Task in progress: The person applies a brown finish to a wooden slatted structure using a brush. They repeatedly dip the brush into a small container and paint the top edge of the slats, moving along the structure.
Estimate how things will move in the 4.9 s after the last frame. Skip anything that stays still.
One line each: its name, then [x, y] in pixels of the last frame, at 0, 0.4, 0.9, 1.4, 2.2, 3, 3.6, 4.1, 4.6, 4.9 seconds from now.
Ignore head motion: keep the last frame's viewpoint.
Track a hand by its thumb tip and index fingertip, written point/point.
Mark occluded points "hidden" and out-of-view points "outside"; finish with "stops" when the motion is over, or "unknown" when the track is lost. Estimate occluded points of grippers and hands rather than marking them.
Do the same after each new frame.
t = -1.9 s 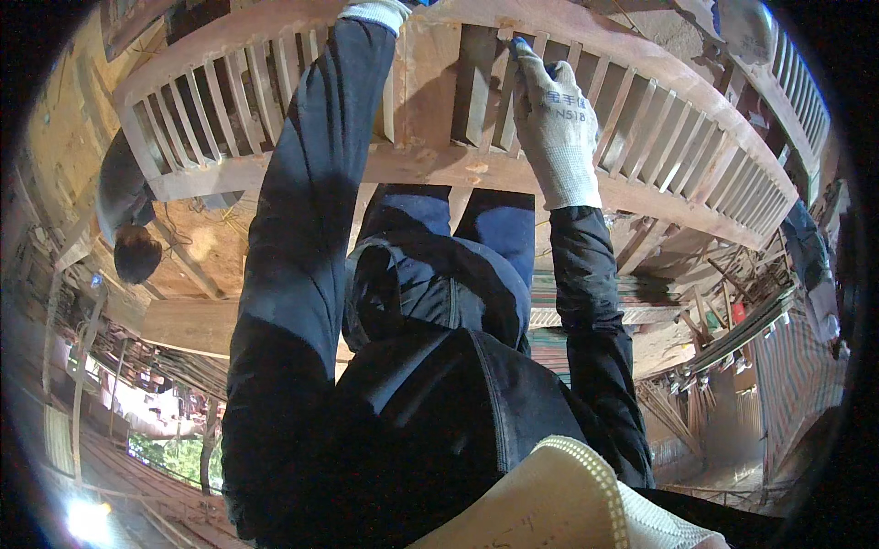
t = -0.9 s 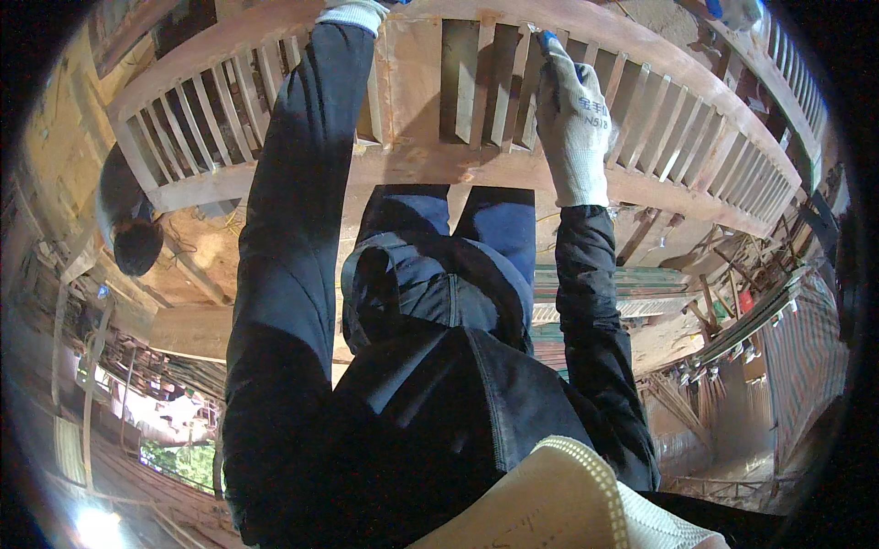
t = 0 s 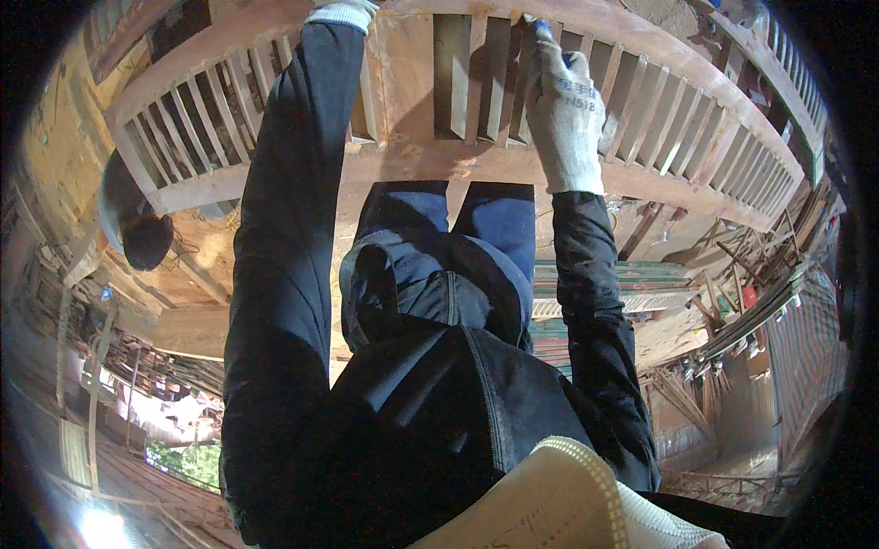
small metal putty knife: [530, 19] [516, 24] [551, 31] [567, 22] [595, 35] [587, 37] [617, 46] [611, 49] [613, 46] [597, 54]
right hand: [540, 65]/[542, 32] [527, 65]/[527, 38] [555, 80]/[555, 46] [569, 62]/[573, 33] [587, 79]/[597, 51] [582, 81]/[588, 53] [607, 93]/[618, 61] [602, 98]/[617, 59] [600, 99]/[616, 54] [600, 111]/[610, 61]

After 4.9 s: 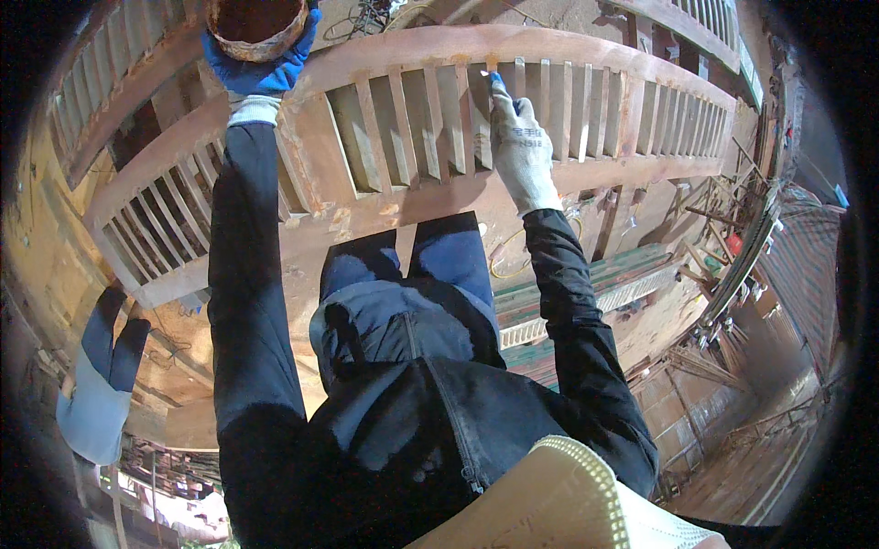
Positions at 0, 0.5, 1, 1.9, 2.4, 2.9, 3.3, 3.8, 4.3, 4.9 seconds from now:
small round container of brown paste: [258, 22] [260, 16] [308, 32] [413, 135] [449, 146] [461, 142] [393, 119] [250, 106] stops
small metal putty knife: [486, 74] [513, 112] [555, 169] [451, 172] [479, 181] [493, 178] [526, 155] [529, 61] [519, 64] [517, 67]
left hand: [204, 44]/[250, 2] [203, 38]/outside [238, 36]/[326, 4] [348, 111]/[408, 82] [400, 118]/[445, 92] [414, 113]/[455, 94] [312, 111]/[376, 90] [218, 103]/[257, 60] [229, 93]/[252, 60] [231, 89]/[246, 62]
right hand: [505, 125]/[498, 75] [522, 142]/[517, 116] [574, 192]/[554, 169] [483, 185]/[483, 160] [514, 184]/[502, 170] [529, 187]/[510, 176] [541, 169]/[523, 158] [540, 95]/[540, 71] [534, 95]/[531, 72] [532, 100]/[528, 76]

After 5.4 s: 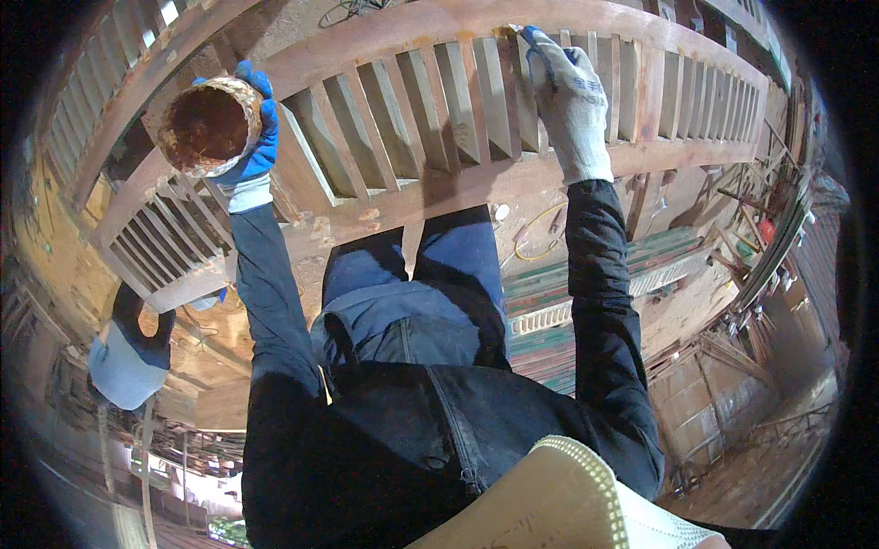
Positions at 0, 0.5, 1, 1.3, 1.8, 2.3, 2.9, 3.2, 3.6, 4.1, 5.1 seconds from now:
small metal putty knife: [515, 29] [498, 37] [531, 31] [538, 29] [562, 30] [558, 40] [595, 34] [595, 35] [598, 34] [609, 39] [610, 46]
right hand: [536, 70]/[530, 41] [520, 71]/[514, 42] [547, 73]/[542, 50] [551, 67]/[547, 49] [575, 65]/[575, 51] [574, 77]/[570, 56] [602, 73]/[602, 50] [602, 76]/[599, 51] [603, 72]/[602, 50] [616, 76]/[616, 56] [611, 80]/[616, 54]

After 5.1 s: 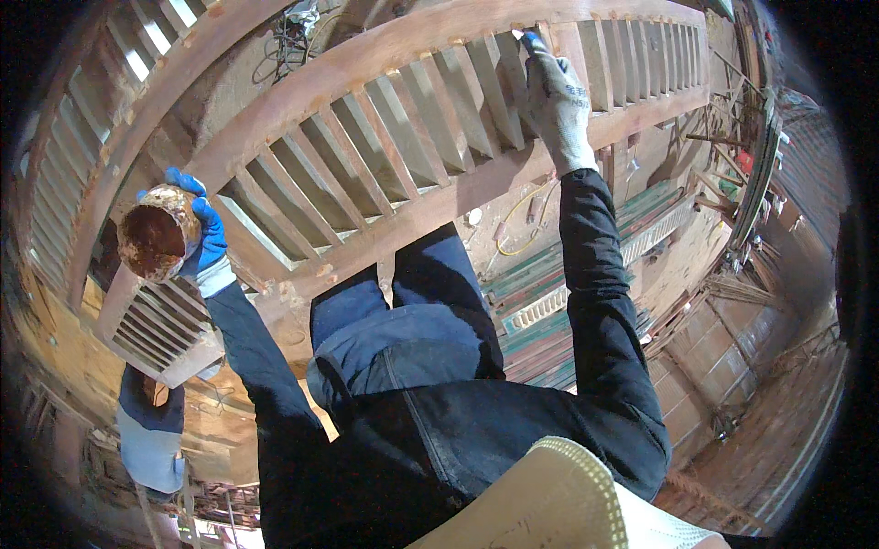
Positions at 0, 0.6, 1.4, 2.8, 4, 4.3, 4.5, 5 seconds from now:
small round container of brown paste: [158, 235] [162, 230] [372, 157] [385, 124] [372, 116] [372, 116] [377, 116] [376, 136]
small metal putty knife: [519, 34] [554, 22] [506, 23] [510, 23] [545, 22] [533, 11] [537, 39] [595, 97]
left hand: [145, 233]/[144, 195] [148, 229]/[147, 193] [348, 148]/[350, 105] [366, 151]/[361, 95] [327, 162]/[359, 79] [332, 165]/[373, 72] [335, 165]/[379, 67] [351, 166]/[378, 86]
right hand: [529, 69]/[527, 41] [574, 49]/[568, 31] [544, 28]/[517, 21] [547, 20]/[518, 9] [575, 38]/[559, 18] [563, 32]/[546, 12] [573, 46]/[552, 30] [615, 109]/[599, 96]

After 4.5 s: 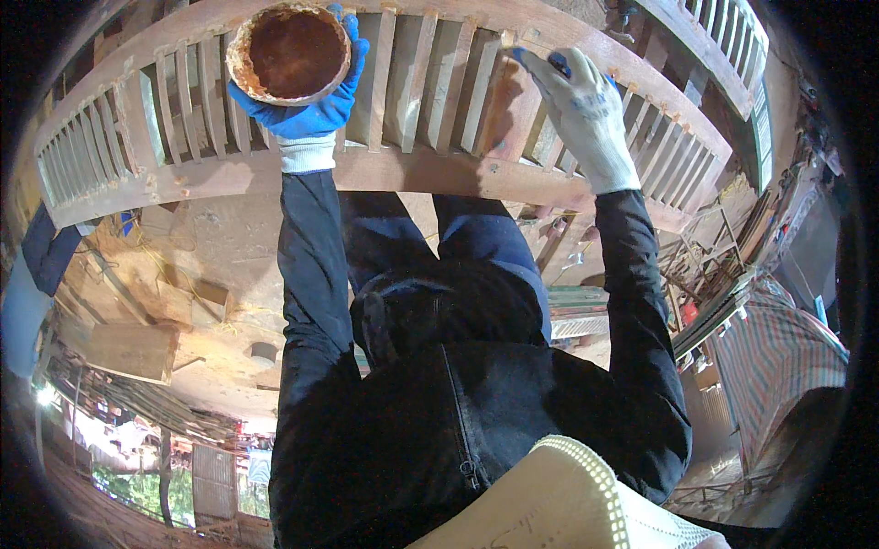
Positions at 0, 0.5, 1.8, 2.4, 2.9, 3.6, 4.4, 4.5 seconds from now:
small round container of brown paste: [290, 55] [271, 71] [264, 186] [273, 241] [288, 235] [292, 245] [219, 269] [215, 273]
small metal putty knife: [507, 52] [546, 148] [503, 274] [368, 297] [291, 310] [305, 287] [213, 189] [213, 182]
left hand: [228, 83]/[322, 10] [234, 90]/[301, 24] [166, 207]/[243, 125] [192, 252]/[241, 150] [192, 243]/[242, 155] [234, 233]/[269, 180] [175, 266]/[203, 227] [171, 271]/[199, 232]
right hand: [546, 79]/[528, 49] [561, 171]/[552, 151] [557, 328]/[529, 262] [299, 323]/[259, 307] [336, 337]/[332, 295] [326, 303]/[328, 279] [220, 206]/[222, 183] [223, 201]/[224, 177]

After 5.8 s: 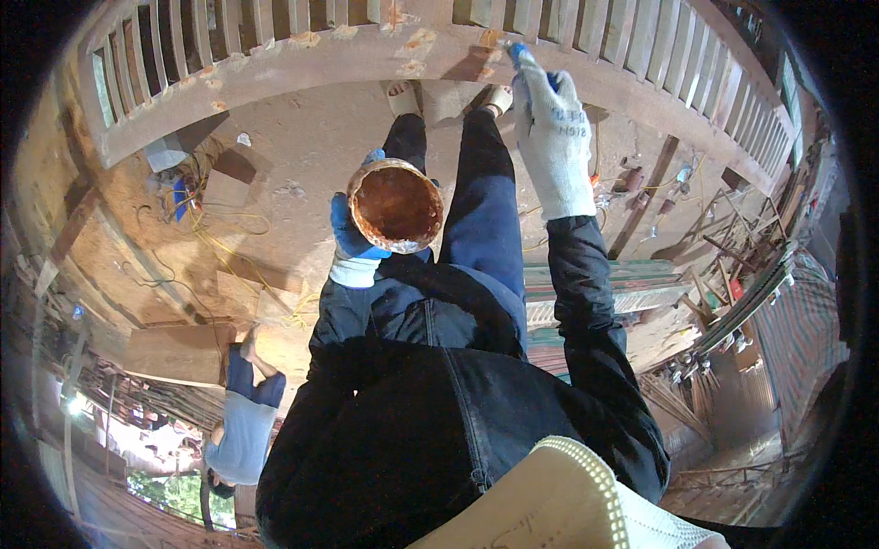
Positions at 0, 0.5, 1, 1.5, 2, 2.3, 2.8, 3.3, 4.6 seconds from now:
small round container of brown paste: [396, 206] [386, 210] [386, 207] [374, 208] [377, 208] [378, 209] [376, 208] hidden [381, 208]
small metal putty knife: [505, 45] [538, 62] [553, 69] [536, 39] [529, 53] [523, 54] [573, 51] [548, 58] [590, 63]
right hand: [521, 85]/[520, 53] [552, 104]/[552, 69] [555, 109]/[561, 80] [542, 85]/[545, 51] [540, 96]/[543, 64] [536, 102]/[539, 67] [574, 90]/[582, 61] [556, 102]/[561, 69] [593, 106]/[599, 74]

